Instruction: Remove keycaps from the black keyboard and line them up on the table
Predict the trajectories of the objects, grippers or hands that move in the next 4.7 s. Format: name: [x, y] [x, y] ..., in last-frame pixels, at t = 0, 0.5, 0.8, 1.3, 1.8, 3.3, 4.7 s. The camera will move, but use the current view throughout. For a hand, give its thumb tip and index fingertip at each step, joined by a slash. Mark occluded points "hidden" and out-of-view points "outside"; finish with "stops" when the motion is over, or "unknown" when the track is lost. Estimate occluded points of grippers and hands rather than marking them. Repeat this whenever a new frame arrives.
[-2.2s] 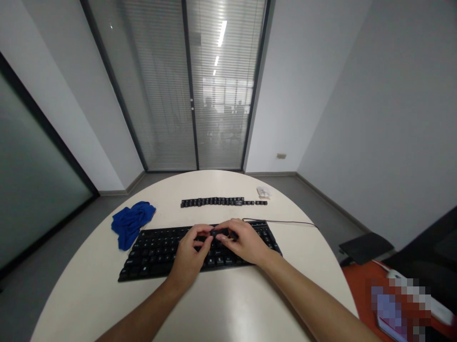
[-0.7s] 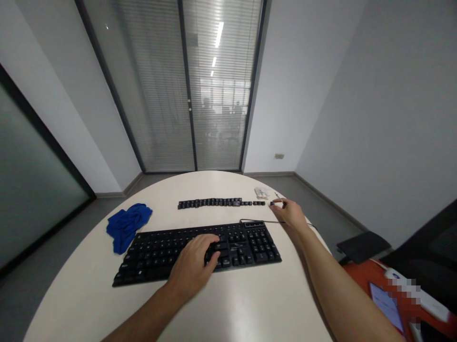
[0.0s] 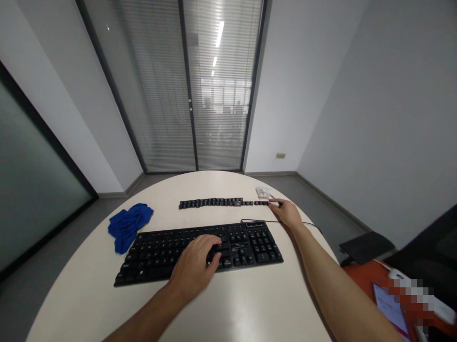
black keyboard: [201, 251] [201, 251] [201, 251] [201, 251] [205, 251] [266, 249] [270, 250]
wire keycap puller: [277, 201] [276, 201] [276, 201] [263, 201] [239, 222] [216, 221] [207, 231]
left hand: [215, 253]/[222, 245] [216, 254]/[222, 247] [217, 254]/[223, 247] [218, 255]/[223, 254] [222, 267]/[228, 255] [197, 235]/[201, 220] [207, 236]/[213, 229]
right hand: [270, 205]/[271, 202] [270, 206]/[271, 202] [270, 205]/[271, 202] [255, 202]/[256, 205] [242, 224]/[236, 223] [208, 221]/[207, 230] [207, 238]/[203, 245]

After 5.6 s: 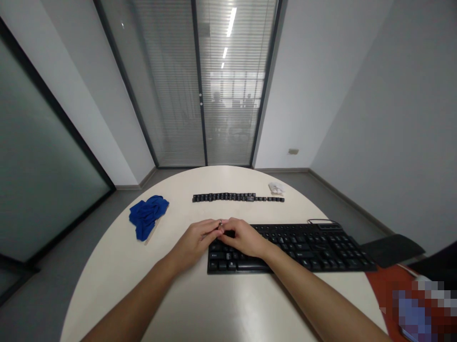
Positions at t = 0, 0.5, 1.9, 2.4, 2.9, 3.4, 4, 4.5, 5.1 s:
wire keycap puller: [221, 226] [216, 228] [210, 225] [212, 228] [217, 230] [226, 227] [230, 223] stops
left hand: [222, 231]/[228, 234] [215, 230]/[218, 232] [210, 223]/[212, 224] [207, 222]/[209, 225] [207, 241]/[211, 219] [215, 250]/[220, 239] [213, 241]/[218, 241] [216, 235]/[219, 229] [214, 229]/[217, 226]
right hand: [218, 236]/[216, 241] [220, 234]/[214, 234] [218, 236]/[212, 235] [215, 246]/[211, 236] [208, 244]/[213, 238] [219, 232]/[218, 241] [225, 229]/[221, 235] [224, 224]/[220, 230] [221, 221]/[217, 226]

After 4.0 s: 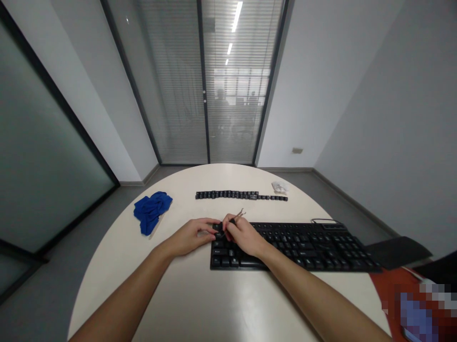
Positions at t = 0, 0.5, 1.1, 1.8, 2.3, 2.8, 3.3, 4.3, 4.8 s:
black keycap: hidden hidden [219, 223] [220, 220] [218, 217] [221, 220] [214, 215] [198, 202] [197, 202]
left hand: [216, 237]/[221, 238] [219, 232]/[222, 226] [218, 226]/[220, 223] [216, 223]/[218, 222] [214, 219]/[215, 217] [216, 225]/[221, 223] [209, 217]/[212, 214] [196, 204]/[197, 202] [193, 203]/[196, 201]
right hand: [228, 226]/[224, 232] [227, 222]/[224, 227] [225, 218]/[220, 223] [225, 214]/[220, 216] [221, 221]/[220, 216] [224, 219]/[223, 219] [227, 216]/[226, 218] [224, 219]/[223, 223] [224, 220]/[223, 224]

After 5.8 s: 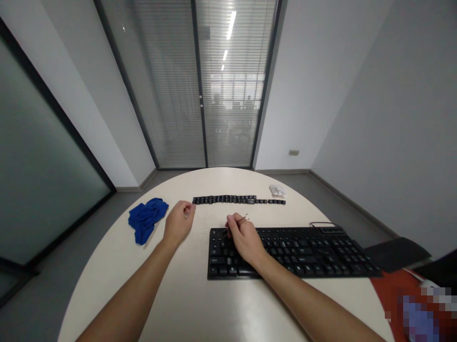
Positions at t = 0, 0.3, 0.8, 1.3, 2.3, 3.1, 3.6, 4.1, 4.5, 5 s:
wire keycap puller: [236, 223] [238, 223] [237, 225] [235, 228] [230, 234] [236, 224] stops
left hand: [194, 207]/[193, 210] [216, 234]/[220, 230] [217, 238]/[222, 231] [217, 237]/[221, 233] [218, 238]/[221, 232] [224, 245]/[227, 237] [226, 245]/[228, 238] [225, 240]/[227, 234] [226, 240]/[226, 238] [226, 239]/[229, 235]
right hand: [229, 215]/[228, 230] [231, 215]/[230, 231] [226, 222]/[229, 236] [219, 228]/[228, 239] [214, 237]/[222, 243] [224, 220]/[226, 235] [230, 213]/[229, 228] [233, 212]/[228, 225] [232, 220]/[228, 228] [232, 221]/[225, 227]

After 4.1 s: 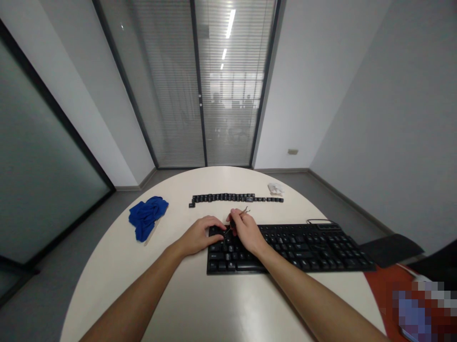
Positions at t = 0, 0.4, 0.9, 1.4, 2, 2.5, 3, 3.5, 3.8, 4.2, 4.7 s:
black keycap: hidden hidden hidden [220, 227] [217, 225] [201, 215] [199, 213] [199, 211] [198, 207] stops
left hand: [224, 237]/[226, 231] [225, 237]/[225, 234] [225, 235]/[228, 232] [223, 232]/[228, 227] [223, 230]/[223, 227] [201, 217]/[202, 213] [200, 217]/[202, 211] [199, 214]/[202, 208] [198, 210]/[200, 205] [198, 209]/[202, 204] [196, 206]/[199, 201]

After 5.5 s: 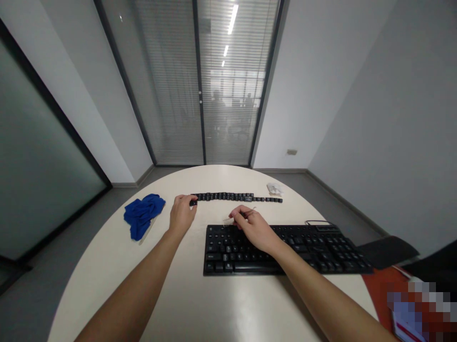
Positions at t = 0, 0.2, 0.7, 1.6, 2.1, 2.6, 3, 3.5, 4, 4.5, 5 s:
wire keycap puller: [240, 216] [241, 219] [238, 220] [235, 226] [235, 226] [233, 228] [236, 225] [237, 222] [238, 223] [240, 222] [242, 221]
left hand: [194, 205]/[197, 198] [201, 205]/[203, 200] [220, 231]/[223, 227] [219, 232]/[222, 228] [218, 232]/[222, 228] [220, 233]/[223, 227] [220, 232]/[222, 228] [222, 235]/[225, 227] [229, 244]/[232, 238] [229, 244]/[233, 237] [230, 241]/[231, 235]
right hand: [232, 210]/[232, 220] [231, 212]/[232, 226] [228, 218]/[230, 232] [223, 225]/[232, 243] [223, 225]/[230, 243] [218, 233]/[227, 241] [228, 224]/[232, 236] [229, 223]/[231, 231] stops

